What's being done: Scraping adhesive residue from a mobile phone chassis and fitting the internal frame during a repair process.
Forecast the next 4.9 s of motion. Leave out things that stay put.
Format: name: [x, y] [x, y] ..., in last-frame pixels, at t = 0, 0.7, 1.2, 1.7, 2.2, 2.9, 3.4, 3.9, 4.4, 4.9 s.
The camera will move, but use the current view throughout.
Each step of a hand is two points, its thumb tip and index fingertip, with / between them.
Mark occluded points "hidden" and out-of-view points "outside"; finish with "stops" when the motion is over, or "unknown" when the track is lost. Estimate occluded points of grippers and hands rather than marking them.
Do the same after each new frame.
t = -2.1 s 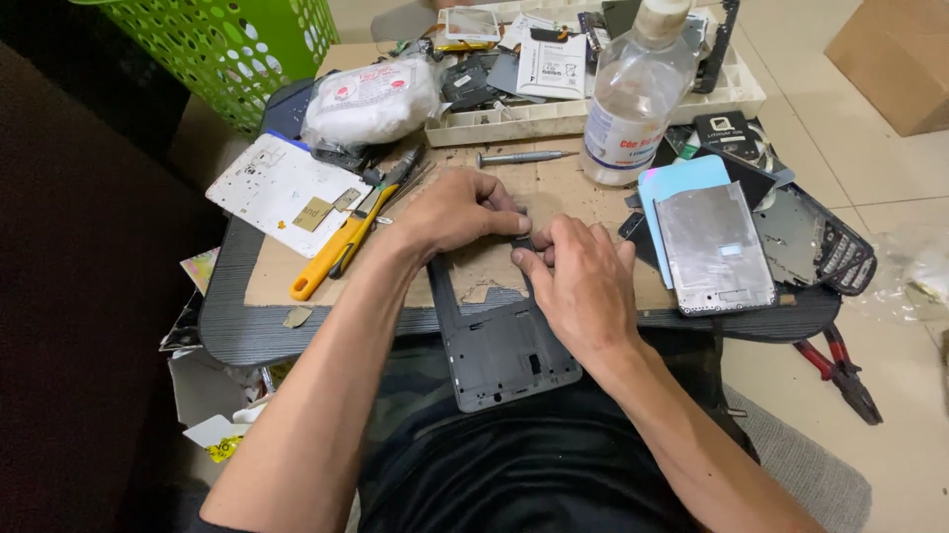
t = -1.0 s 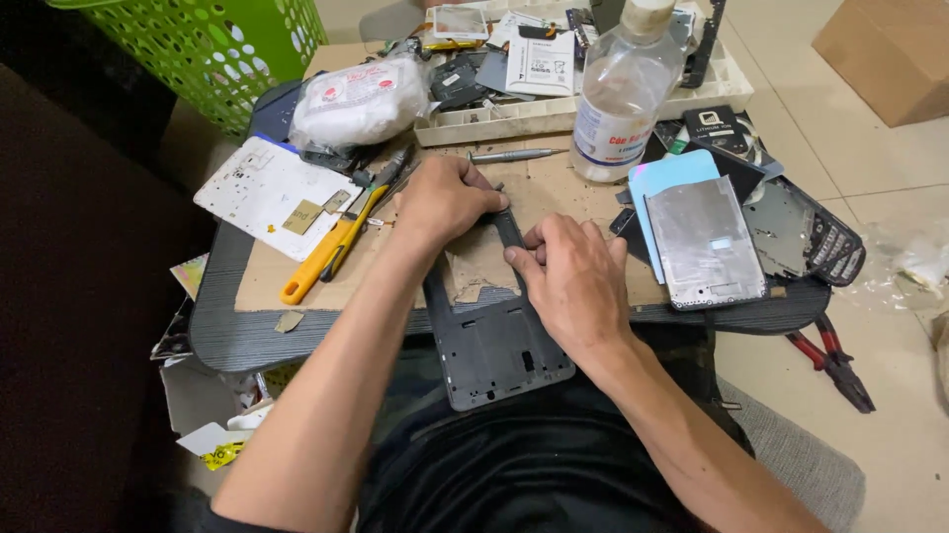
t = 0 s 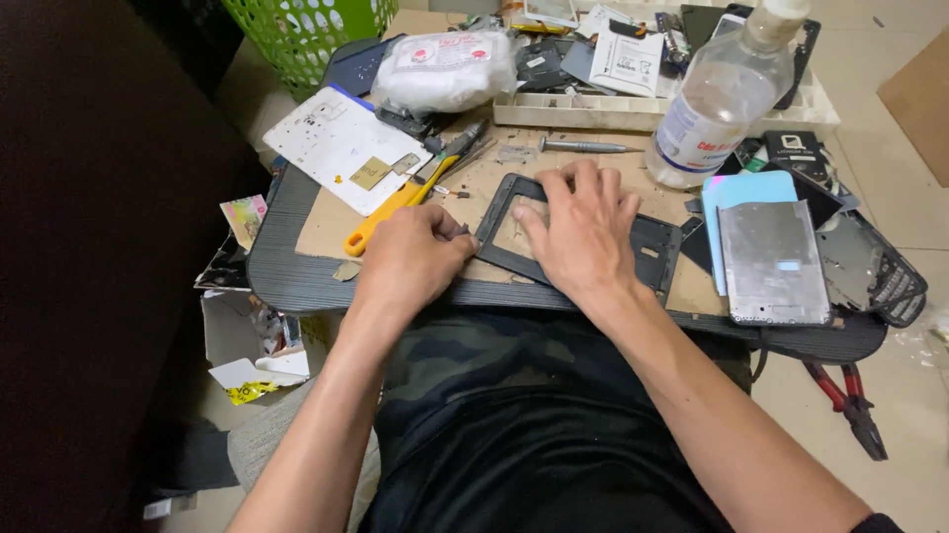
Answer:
left hand: [467, 241]/[461, 238] [485, 211]/[476, 211] [485, 215]/[473, 214] [481, 213]/[475, 215] [477, 206]/[471, 206] [484, 203]/[475, 204] [489, 194]/[480, 198] [488, 192]/[478, 191] [492, 204]/[475, 198] [485, 213]/[473, 214]

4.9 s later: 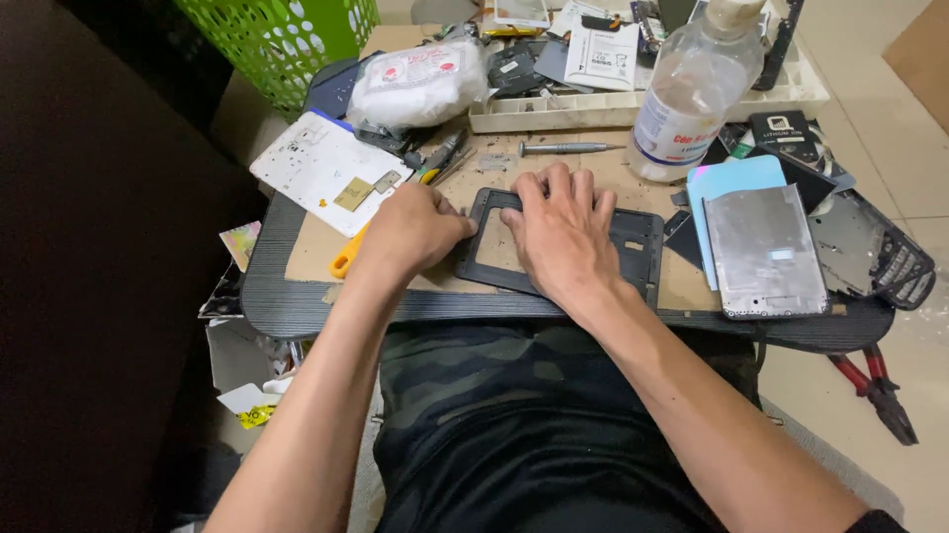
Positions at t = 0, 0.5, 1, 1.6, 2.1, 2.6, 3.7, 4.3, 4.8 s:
yellow and black toothbrush: [432, 173] [432, 173] [432, 173] [432, 173] [432, 173] [437, 152] [540, 222] [526, 221] [532, 201]
left hand: [467, 227]/[457, 227] [479, 194]/[468, 199] [476, 201]/[467, 206] [462, 231]/[456, 236] [433, 185]/[420, 184] [427, 181]/[425, 157] [543, 232]/[554, 208] [523, 240]/[527, 203] [519, 212]/[534, 178]
right hand: [507, 215]/[519, 196] [506, 217]/[520, 196] [507, 217]/[521, 198] [507, 214]/[517, 196] [552, 186]/[575, 180] [620, 174]/[596, 175] [600, 196]/[590, 206] [600, 195]/[584, 206] [605, 174]/[574, 219]

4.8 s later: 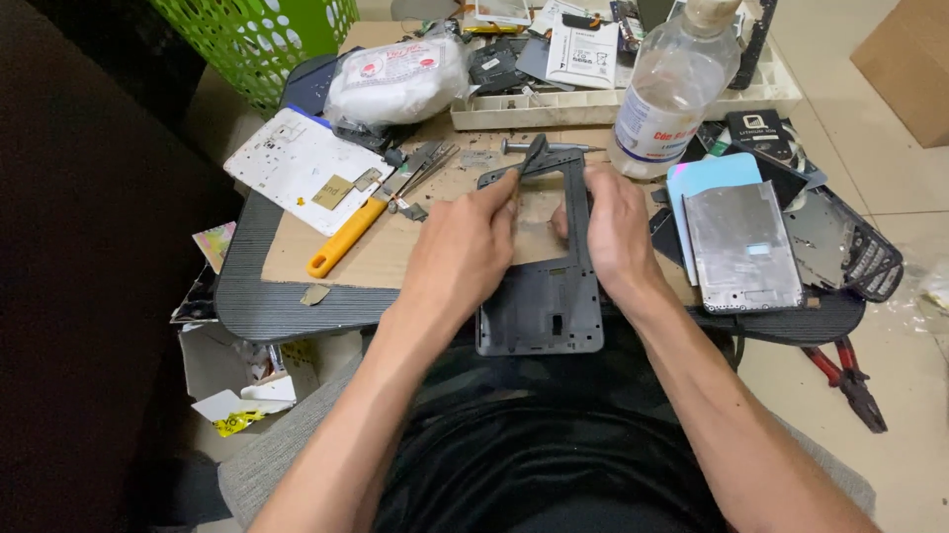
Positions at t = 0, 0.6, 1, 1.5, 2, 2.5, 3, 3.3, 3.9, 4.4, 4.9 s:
yellow and black toothbrush: [515, 192] [514, 211] [519, 200] [480, 212] [470, 219] [472, 252] [454, 243] [457, 212] [513, 198] [475, 208] [504, 215]
left hand: [501, 208]/[517, 174] [506, 224]/[527, 192] [521, 234]/[536, 191] [472, 242]/[475, 214] [458, 254]/[462, 220] [457, 280]/[460, 244] [448, 262]/[454, 234] [448, 245]/[456, 207] [513, 245]/[512, 205] [493, 249]/[494, 213] [494, 258]/[498, 213]
right hand: [587, 169]/[556, 215] [587, 164]/[562, 221] [583, 169]/[561, 227] [583, 177]/[562, 206] [580, 184]/[557, 213] [573, 187]/[550, 215] [558, 198]/[546, 210] [567, 184]/[552, 198] [559, 192]/[545, 202] [563, 191]/[547, 196] [564, 187]/[548, 193]

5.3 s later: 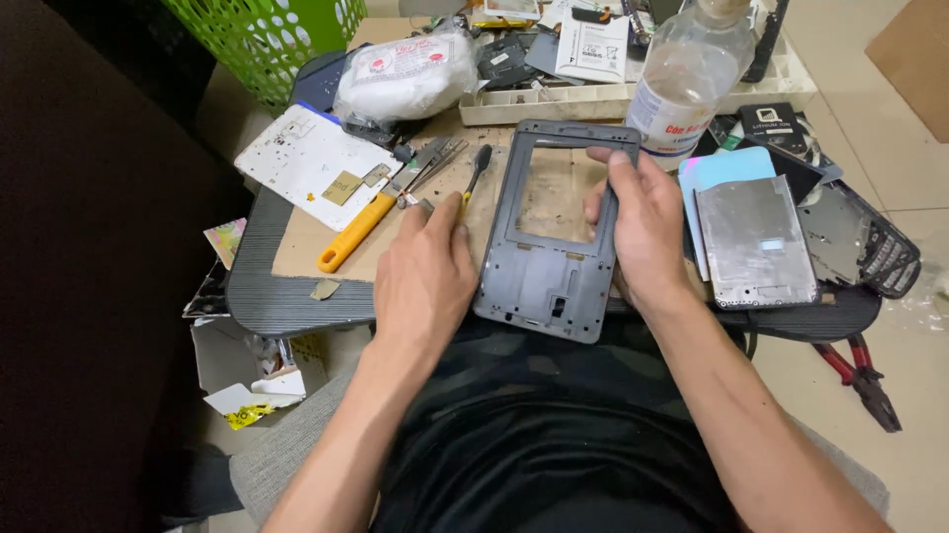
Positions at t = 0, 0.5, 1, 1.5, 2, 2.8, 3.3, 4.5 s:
dark grey phone chassis frame: [559, 232] [556, 251] [567, 271] stops
yellow and black toothbrush: [464, 201] [516, 165] stops
thin black strip with white label: hidden hidden hidden [553, 183] [559, 191] [563, 196] [560, 202] [556, 183]
left hand: [458, 229]/[458, 197] [387, 192]/[386, 179] [389, 167]/[389, 162] [521, 188]/[515, 179] [515, 199]/[522, 184] [521, 208]/[526, 191] [523, 204]/[524, 199] [502, 189]/[509, 182]
right hand: [616, 158]/[586, 153] [582, 170]/[583, 185] [596, 198]/[620, 183] [599, 177]/[580, 198] [599, 192]/[586, 195] [609, 194]/[595, 204] [599, 196]/[591, 208] [604, 179]/[596, 195]

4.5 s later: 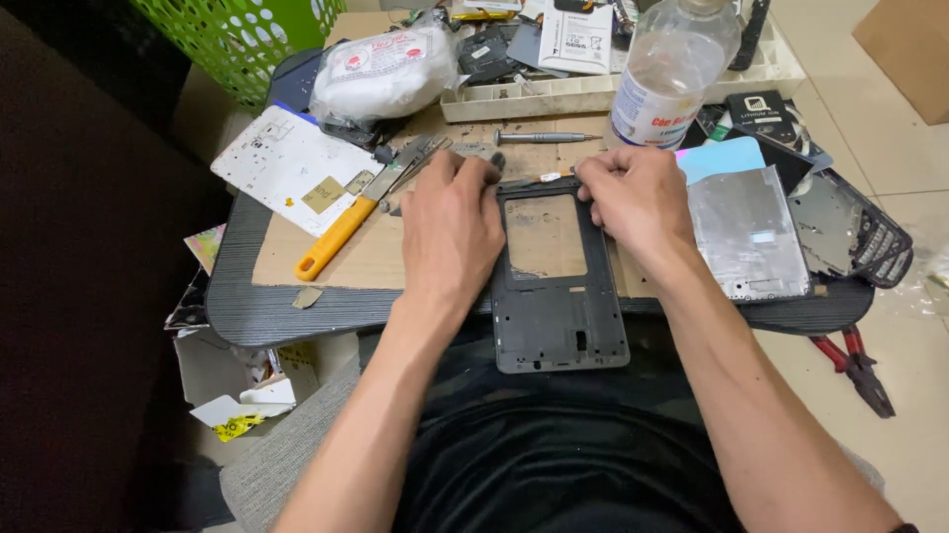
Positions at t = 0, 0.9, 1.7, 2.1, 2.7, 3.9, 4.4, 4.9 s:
left hand: [484, 187]/[491, 180] [497, 205]/[517, 191] [497, 217]/[529, 192] [505, 202]/[527, 189] [506, 213]/[529, 199] [502, 219]/[525, 199] [503, 219]/[526, 201] [518, 203]/[538, 198]
right hand: [588, 173]/[581, 190] [568, 179]/[578, 189] [569, 172]/[572, 190] [571, 177]/[568, 188] [569, 177]/[571, 190] [568, 190]/[553, 187] [570, 192]/[551, 191] [579, 193]/[560, 186]

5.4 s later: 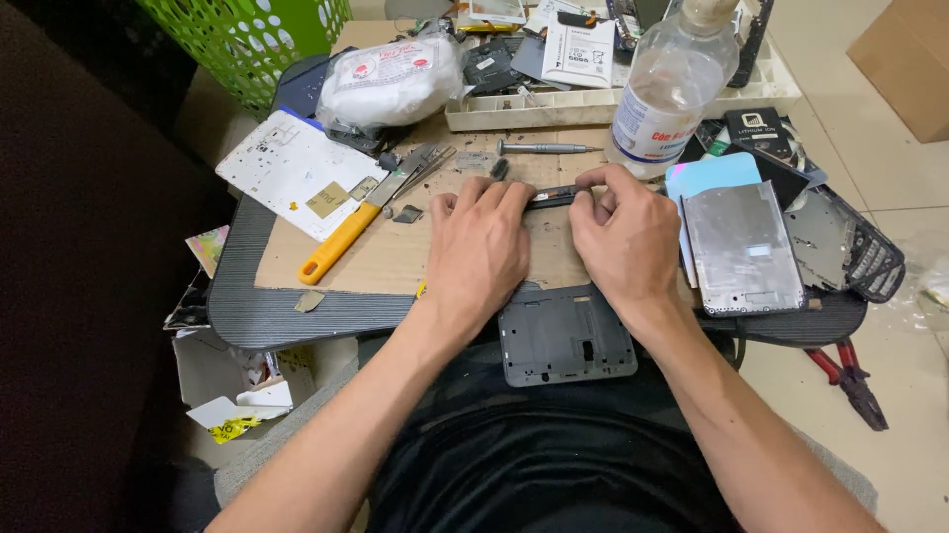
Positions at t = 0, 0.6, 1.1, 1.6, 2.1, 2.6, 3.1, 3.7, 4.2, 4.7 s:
metal tweezers: [424, 170] [424, 170] [424, 170] [424, 170] [424, 170] [424, 170] [424, 170] [424, 170] [424, 155] [425, 139]
left hand: [506, 226]/[530, 201] [509, 224]/[523, 207] [505, 210]/[503, 197] [499, 202]/[496, 199] [499, 200]/[494, 205] [507, 197]/[495, 203] [505, 194]/[526, 199] [526, 211]/[540, 203] [473, 187]/[478, 172] [416, 162]/[411, 160]
right hand: [588, 197]/[578, 186] [568, 205]/[553, 197] [561, 206]/[549, 202] stops

